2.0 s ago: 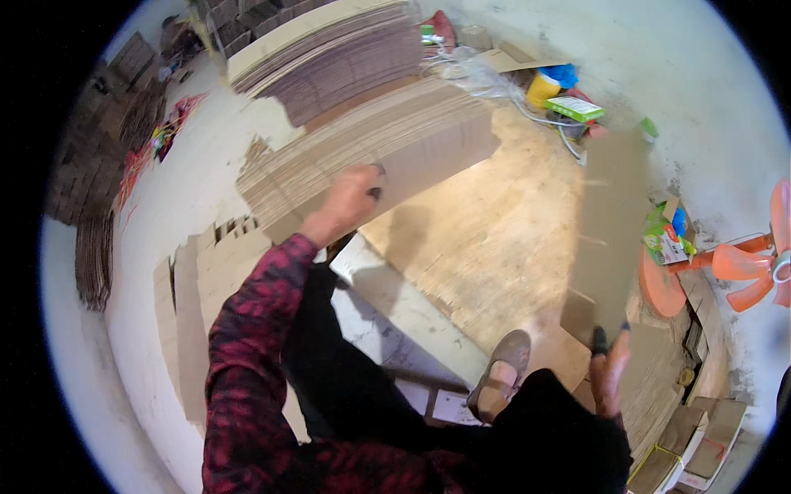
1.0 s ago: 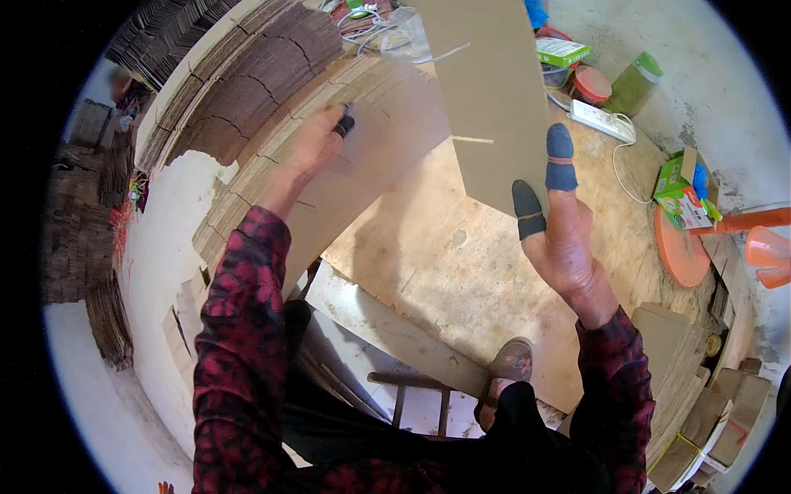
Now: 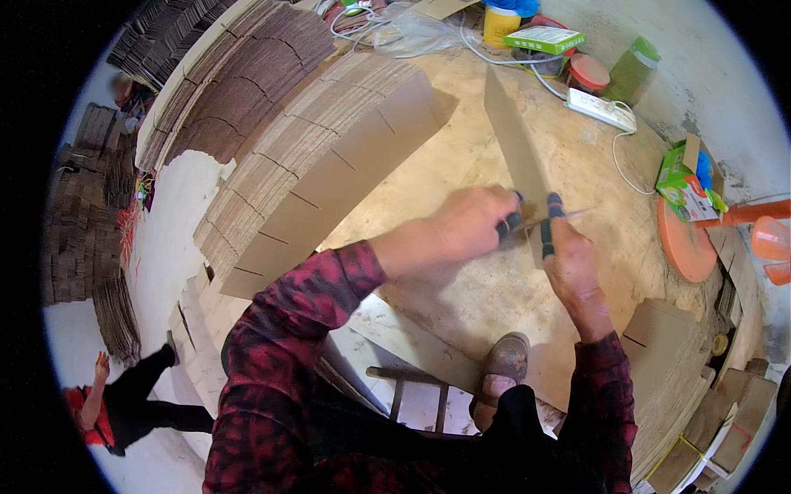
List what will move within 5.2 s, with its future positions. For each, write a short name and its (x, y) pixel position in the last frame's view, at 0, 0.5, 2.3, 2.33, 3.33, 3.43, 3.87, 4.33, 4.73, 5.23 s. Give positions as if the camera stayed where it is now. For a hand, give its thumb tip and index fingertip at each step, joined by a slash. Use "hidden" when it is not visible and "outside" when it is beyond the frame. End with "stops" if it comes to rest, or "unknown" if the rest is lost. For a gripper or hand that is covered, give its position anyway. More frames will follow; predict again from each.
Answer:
short slotted cardboard strip: (519, 154) (519, 172) (543, 205) (541, 206) (529, 209) (530, 210) (655, 174) (643, 210) stops
long slotted cardboard strip: (426, 257) (403, 252) (454, 326) (454, 325) (463, 326) (469, 325) (606, 322) (568, 396) (519, 422) (492, 416)
long slotted cardboard strip: hidden (362, 174) (441, 271) (440, 273) (454, 287) (457, 282) (548, 243) (412, 343) stops
long slotted cardboard strip: hidden hidden (396, 203) (401, 208) (409, 218) (415, 216) (491, 167) (484, 171) stops
short slotted cardboard strip: hidden hidden hidden hidden hidden hidden hidden (642, 386) (685, 350) (617, 250)
left hand: (508, 228)/(510, 210) (359, 138)/(357, 126) (402, 193)/(410, 185) (406, 198)/(416, 188) (468, 174)/(479, 165) (474, 184)/(486, 172) (342, 241)/(346, 212) (415, 354)/(411, 333) (423, 349)/(428, 347) (434, 351)/(440, 344)
right hand: (555, 237)/(554, 195) (544, 208)/(547, 169) (566, 249)/(565, 190) (566, 251)/(564, 192) (548, 251)/(540, 199) (545, 251)/(534, 211) (639, 225)/(637, 205) (616, 436)/(642, 426) (657, 402)/(663, 395) (636, 297)/(640, 267)

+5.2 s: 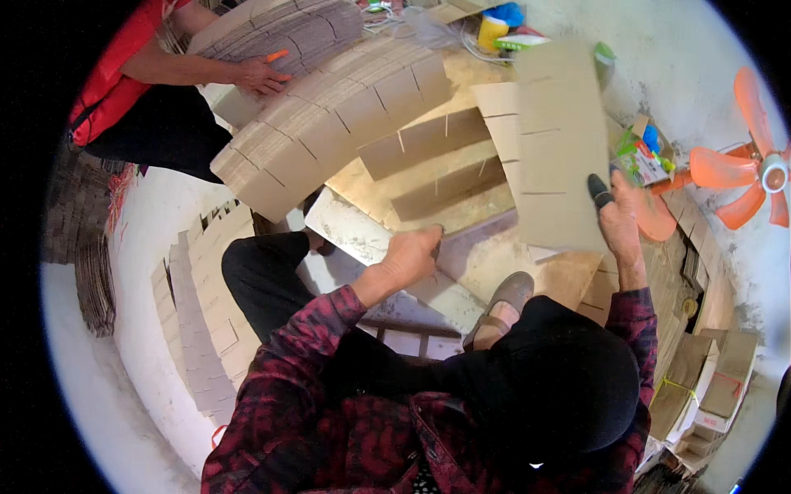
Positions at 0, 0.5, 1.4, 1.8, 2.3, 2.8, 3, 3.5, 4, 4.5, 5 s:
long slotted cardboard strip: (484, 226) (470, 228) (449, 235) (449, 235) (449, 235) (449, 235) (449, 235) (449, 235) (501, 225) (467, 233) (456, 230)
long slotted cardboard strip: (439, 136) (439, 136) (394, 144) (403, 155) (449, 129) (461, 132) (455, 135) (465, 131) stops
short slotted cardboard strip: (562, 148) (477, 155) (445, 161) (438, 163) (433, 166) (439, 169) (430, 176) (374, 203) stops
short slotted cardboard strip: (501, 136) (501, 136) (501, 136) (501, 136) (501, 136) (501, 136) (501, 136) (543, 175) (558, 156) (453, 159) (432, 158)
left hand: (425, 250)/(431, 242) (440, 248)/(444, 239) (391, 171)/(383, 142) (386, 179)/(387, 173) (391, 170)/(395, 161) (389, 175)/(394, 166) (386, 173)/(391, 166) (464, 225)/(474, 206) (434, 257)/(436, 245) (444, 256)/(445, 244) (443, 259)/(443, 249)
right hand: (586, 189)/(585, 168) (526, 215)/(528, 161) (509, 232)/(497, 187) (506, 233)/(493, 184) (492, 236)/(477, 201) (496, 248)/(490, 227) (487, 248)/(482, 233) (581, 201)/(592, 187) (595, 211)/(597, 191) (533, 200)/(513, 159) (525, 196)/(490, 155)

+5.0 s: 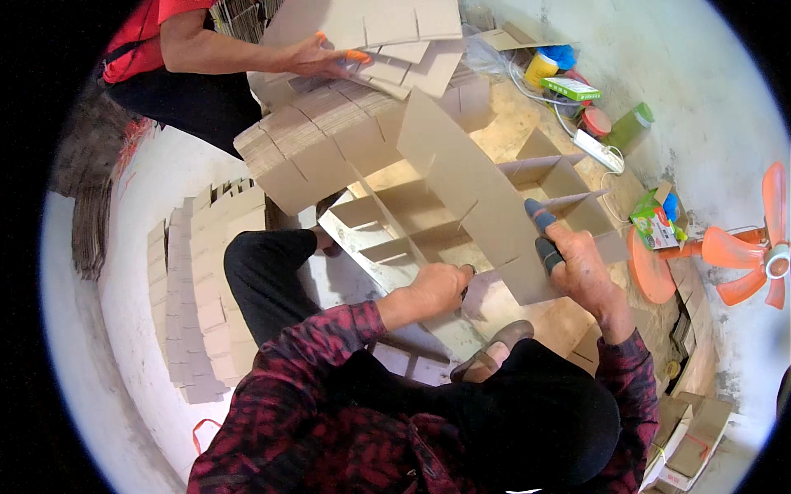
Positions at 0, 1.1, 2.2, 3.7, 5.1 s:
long slotted cardboard strip: (484, 274) (505, 277) (531, 284) (503, 281) (513, 285)
short slotted cardboard strip: (476, 198) (450, 227) stops
short slotted cardboard strip: hidden hidden (665, 336) (532, 219) (518, 239)
left hand: (457, 291)/(459, 281) (425, 295)/(432, 280) (463, 286)/(467, 277) stops
right hand: (555, 253)/(532, 208) (522, 307)/(526, 291) (628, 386)/(633, 384) (564, 265)/(555, 230) (585, 418)/(609, 407)

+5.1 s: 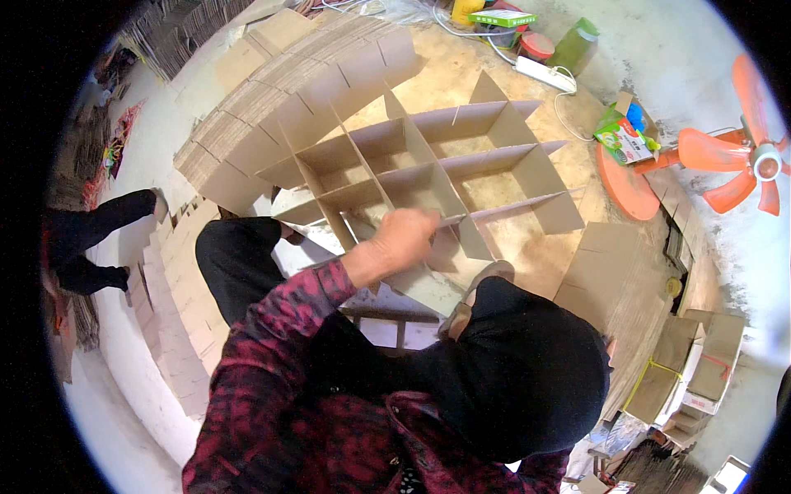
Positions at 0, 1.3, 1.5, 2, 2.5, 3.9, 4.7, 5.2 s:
long slotted cardboard strip: (457, 220) (435, 229) (435, 225) (440, 223) (459, 231) hidden hidden hidden
long slotted cardboard strip: (420, 177) (420, 177) (420, 177) (430, 164) hidden hidden hidden hidden
long slotted cardboard strip: (393, 136) (393, 136) (393, 136) (409, 116) hidden hidden hidden hidden
short slotted cardboard strip: (319, 195) (319, 195) (319, 195) (309, 180) hidden hidden hidden hidden
short slotted cardboard strip: (439, 179) (439, 179) (439, 179) (453, 149) hidden hidden hidden hidden
short slotted cardboard strip: hidden (494, 140) (475, 152) (475, 153) hidden hidden hidden hidden
short slotted cardboard strip: hidden hidden hidden hidden hidden (461, 20) (410, 31) (446, 74)
long slotted cardboard strip: hidden hidden hidden hidden hidden (321, 99) (326, 125) (372, 146)
left hand: (415, 239)/(419, 229) (466, 224)/(468, 217) (464, 224)/(468, 215) (318, 309)/(347, 276) (354, 237)/(369, 224) (345, 73)/(347, 55) (376, 89)/(377, 85) (431, 105)/(434, 91)
right hand: (588, 350)/(611, 334) (561, 205)/(550, 168) (526, 224)/(516, 205) (491, 135)/(486, 123) (546, 292)/(554, 271) (495, 78)/(509, 41) (447, 85)/(445, 31) (480, 125)/(478, 91)

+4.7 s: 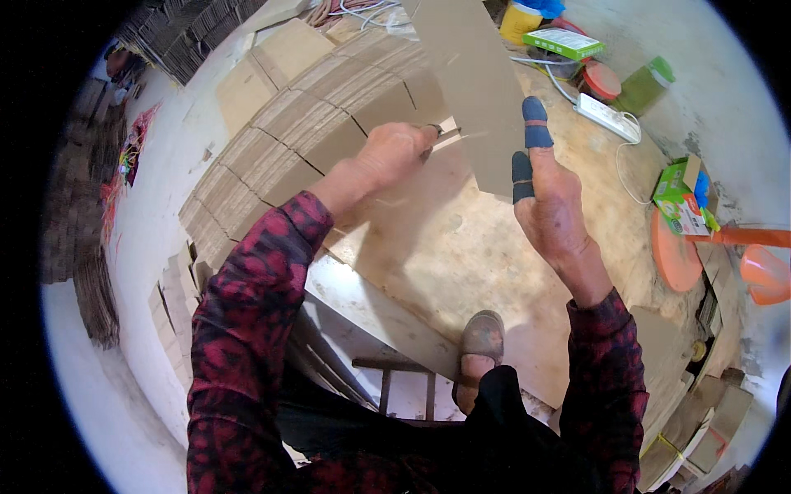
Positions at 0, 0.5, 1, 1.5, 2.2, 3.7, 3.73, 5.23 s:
short slotted cardboard strip: (476, 93) (516, 147) (521, 164) (515, 128) (529, 177) (525, 199) (526, 201) (613, 180)
long slotted cardboard strip: (358, 204) (418, 243) (419, 252) (436, 234) (453, 278) (445, 308) (448, 308) (531, 295)
long slotted cardboard strip: hidden hidden (360, 147) (397, 189) (413, 212) (435, 266) (438, 267) (419, 262)
long slotted cardboard strip: hidden hidden hidden hidden hidden (383, 216) (387, 216) (453, 178)
left hand: (422, 155)/(423, 148) (493, 190)/(498, 168) (354, 122)/(350, 104) (410, 195)/(420, 179) (480, 200)/(482, 187) (425, 183)/(434, 174) (432, 182)/(440, 172) (410, 333)/(421, 324)
right hand: (523, 184)/(532, 107) (552, 224)/(556, 181) (548, 196)/(549, 157) (558, 210)/(549, 168) (570, 264)/(565, 213) (558, 261)/(555, 200) (557, 264)/(553, 203) (621, 423)/(636, 412)

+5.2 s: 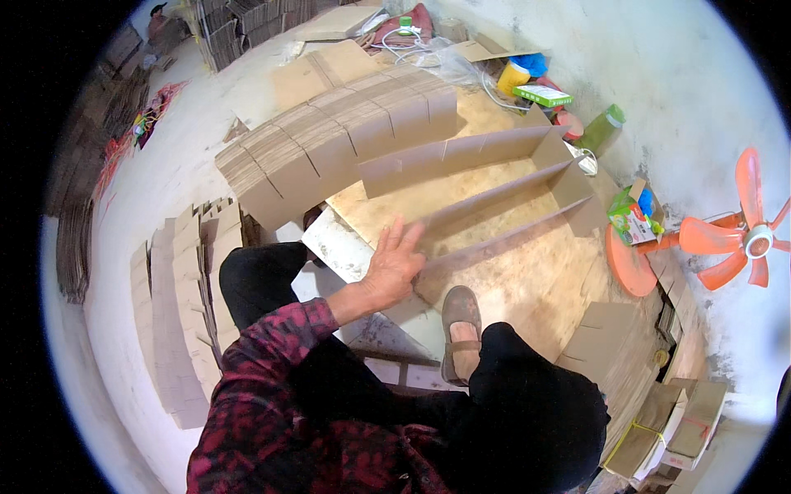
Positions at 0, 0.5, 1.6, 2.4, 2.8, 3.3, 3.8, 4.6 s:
long slotted cardboard strip: (501, 243) (492, 247) (458, 256) (435, 267) (435, 267) (435, 267) (475, 275) (443, 280)
long slotted cardboard strip: (455, 154) (455, 154) (455, 154) (391, 167) (394, 176) (439, 175) stops
short slotted cardboard strip: (596, 346) (599, 244) (463, 195) (439, 199) (436, 203) (433, 221) stops
short slotted cardboard strip: hidden hidden (512, 186) (512, 186) (512, 186) (506, 185) (533, 202) (429, 212)
left hand: (404, 273)/(413, 264) (409, 283)/(414, 275) (424, 276)/(428, 267) (370, 180)/(373, 169) (377, 190)/(379, 185) (403, 201)/(413, 179) (426, 290)/(428, 281) (415, 303)/(419, 290)
right hand: (592, 401)/(604, 394) (596, 327)/(595, 323) (514, 256)/(522, 206) (495, 274)/(486, 227) (491, 279)/(480, 246) (517, 221)/(522, 200) (562, 243)/(564, 227) (505, 241)/(491, 200)

